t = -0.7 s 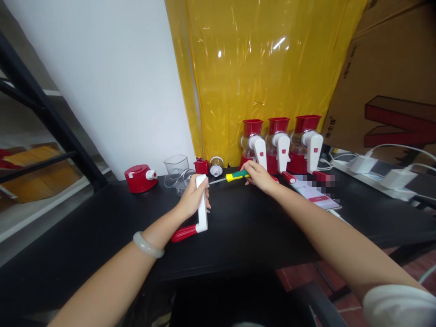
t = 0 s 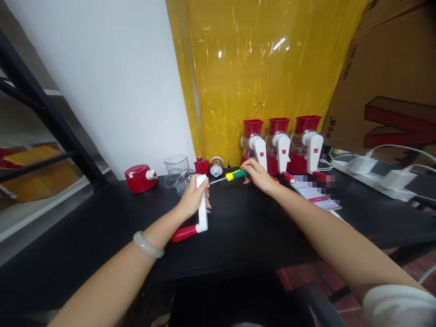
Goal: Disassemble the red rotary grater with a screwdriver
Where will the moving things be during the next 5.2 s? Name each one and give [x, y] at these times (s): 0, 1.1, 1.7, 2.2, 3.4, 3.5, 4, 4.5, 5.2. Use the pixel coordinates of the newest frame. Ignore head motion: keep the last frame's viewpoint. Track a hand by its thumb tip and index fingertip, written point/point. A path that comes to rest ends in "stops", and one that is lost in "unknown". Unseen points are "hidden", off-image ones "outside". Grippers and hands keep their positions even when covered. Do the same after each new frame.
white crank handle with red grip: [202, 214] [202, 213] [202, 213] [202, 214] [211, 200] [210, 203] stops
left hand: [211, 178]/[205, 181] [211, 178]/[205, 180] [211, 177]/[204, 180] [210, 178]/[204, 180] [217, 169]/[211, 173] [217, 171]/[211, 176] [213, 173]/[208, 179] stops

